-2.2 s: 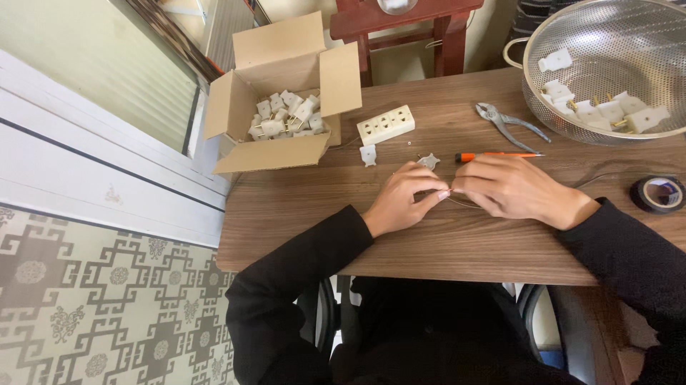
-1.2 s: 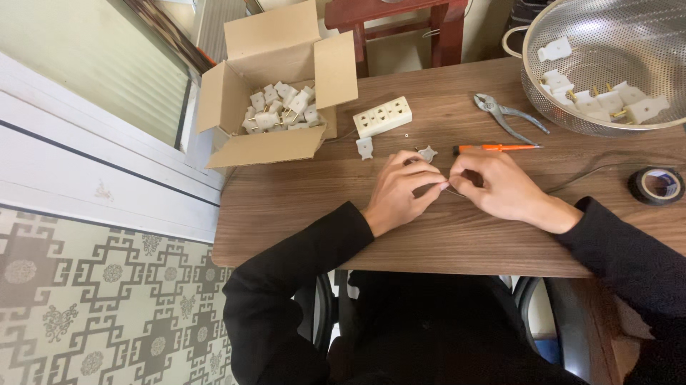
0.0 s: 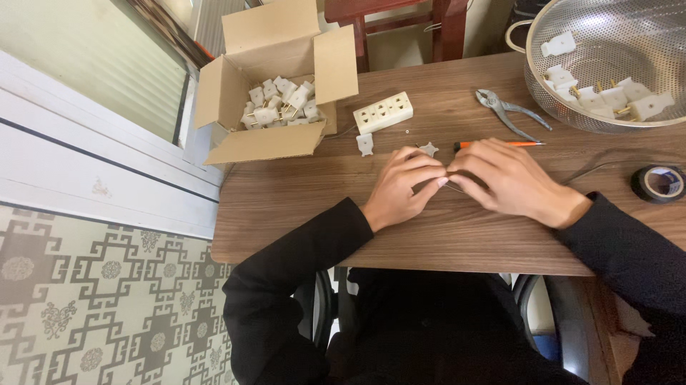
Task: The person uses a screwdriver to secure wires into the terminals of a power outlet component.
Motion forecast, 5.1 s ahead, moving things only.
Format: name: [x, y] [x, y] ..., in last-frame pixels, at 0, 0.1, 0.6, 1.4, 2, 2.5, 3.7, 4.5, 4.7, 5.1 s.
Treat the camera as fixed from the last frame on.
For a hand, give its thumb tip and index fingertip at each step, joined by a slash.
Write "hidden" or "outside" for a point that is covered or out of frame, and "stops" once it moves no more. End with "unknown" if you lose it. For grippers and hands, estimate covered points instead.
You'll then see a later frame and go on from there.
thin dark electrical cable: [581, 174] [583, 174] [587, 174] [586, 174] [578, 176] [565, 170] [559, 172] stops
left hand: [441, 178]/[447, 177] [442, 180]/[449, 179] [448, 183]/[449, 180] [448, 183]/[452, 181] [446, 182]/[448, 178] [444, 175]/[444, 171] [444, 187]/[439, 188] [438, 178]/[433, 181] stops
right hand: [454, 176]/[452, 172] [459, 176]/[458, 175] [455, 183]/[455, 172] [456, 180]/[461, 180] [455, 179]/[458, 177] [440, 183]/[445, 178] [452, 195]/[447, 191] [447, 190]/[447, 189] [449, 188]/[450, 187] [450, 184]/[452, 184]

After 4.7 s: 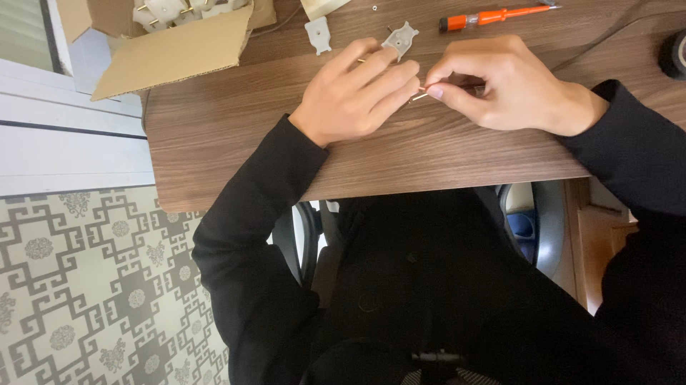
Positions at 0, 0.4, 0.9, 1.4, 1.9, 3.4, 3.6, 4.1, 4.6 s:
brass plug pin: [419, 96] [419, 92] [419, 88] [422, 93] hidden [424, 86] [423, 85] [421, 83] [419, 81]
left hand: [412, 79]/[409, 80] [414, 76]/[410, 78] [403, 67]/[410, 66] [417, 79]/[415, 79] [420, 96]/[423, 72] [419, 82]/[417, 67] [423, 79]/[415, 78] [418, 68]/[410, 74] [409, 69]/[411, 78]

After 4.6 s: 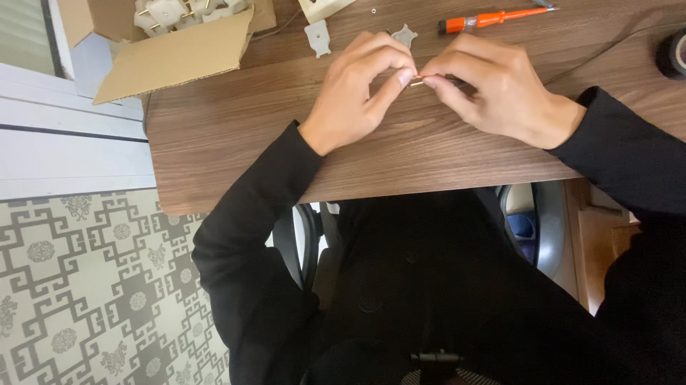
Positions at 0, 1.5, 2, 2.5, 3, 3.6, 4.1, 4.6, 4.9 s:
thin dark electrical cable: [581, 63] [580, 61] [580, 60] [581, 61] [593, 52] [600, 55] [607, 55] [607, 54] [603, 61]
left hand: [408, 70]/[409, 79] [419, 76]/[416, 77] [420, 81]/[414, 69] [418, 80]/[417, 78] [413, 76]/[412, 79] [406, 83]/[410, 79] [408, 78]/[409, 73] stops

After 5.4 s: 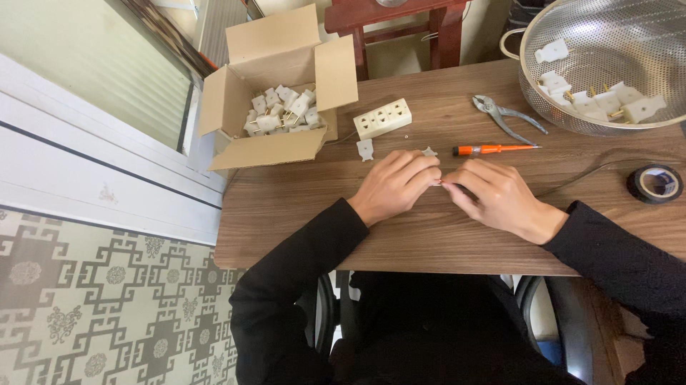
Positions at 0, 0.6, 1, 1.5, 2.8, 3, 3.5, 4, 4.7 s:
thin dark electrical cable: [571, 180] [573, 180] [573, 180] [572, 180] [551, 176] [549, 177] [549, 186] [548, 185] [545, 182]
left hand: [436, 177]/[438, 172] [435, 180]/[439, 172] [435, 179]/[438, 173] [436, 177]/[434, 175] [439, 180]/[441, 154] [440, 179]/[442, 156] [397, 173]/[396, 169] [406, 167]/[404, 170] [415, 162]/[420, 167]

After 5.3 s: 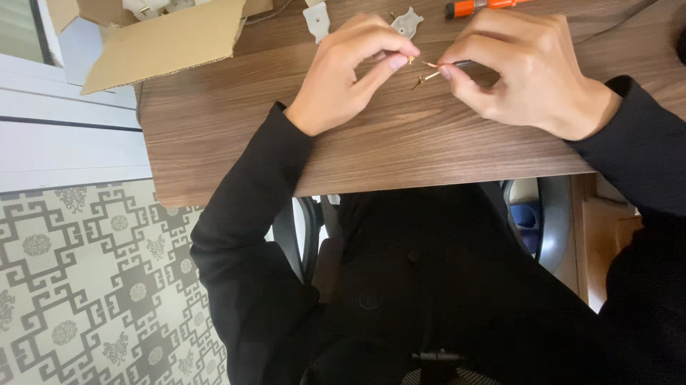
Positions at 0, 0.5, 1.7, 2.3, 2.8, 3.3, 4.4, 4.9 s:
orange screwdriver: [488, 3] [488, 3] [488, 3] [488, 3] [488, 3] [488, 3] outside outside
thin dark electrical cable: [595, 34] [596, 34] [594, 34] [595, 30] [596, 26] [598, 29] [516, 63] [516, 63]
brass plug pin: [427, 78] [427, 83] [425, 82] [423, 77] [414, 76] [405, 75] stops
brass plug pin: [409, 59] [415, 71] [415, 73] [417, 73] [423, 66] [390, 19] outside [380, 8]
left hand: [406, 54]/[416, 56] [413, 65]/[422, 66] [412, 66]/[423, 70] [417, 66]/[422, 67] [420, 64]/[426, 63] [386, 23]/[401, 5] [365, 1]/outside [380, 12]/[383, 13]
right hand: [441, 60]/[447, 64] [440, 64]/[445, 70] [434, 65]/[438, 68] [440, 61]/[435, 68] [437, 55]/[439, 59] [426, 63]/[436, 47] outside outside

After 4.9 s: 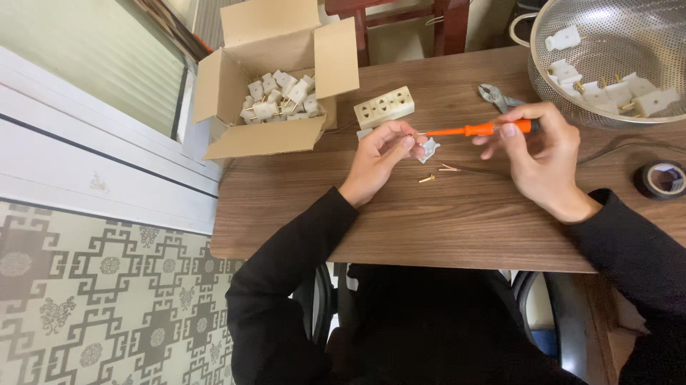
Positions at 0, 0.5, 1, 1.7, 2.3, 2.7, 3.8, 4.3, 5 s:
orange screwdriver: [479, 129] [469, 132] [471, 131] [470, 133] [474, 133] [473, 132] [469, 138] [466, 139] [473, 138]
right hand: [504, 123]/[506, 122] [502, 129]/[506, 124] [500, 128]/[506, 123] [494, 125]/[494, 127] [499, 124]/[496, 128] [502, 123]/[499, 127] [499, 135]/[493, 132] [485, 140]/[480, 130] [504, 124]/[484, 122]

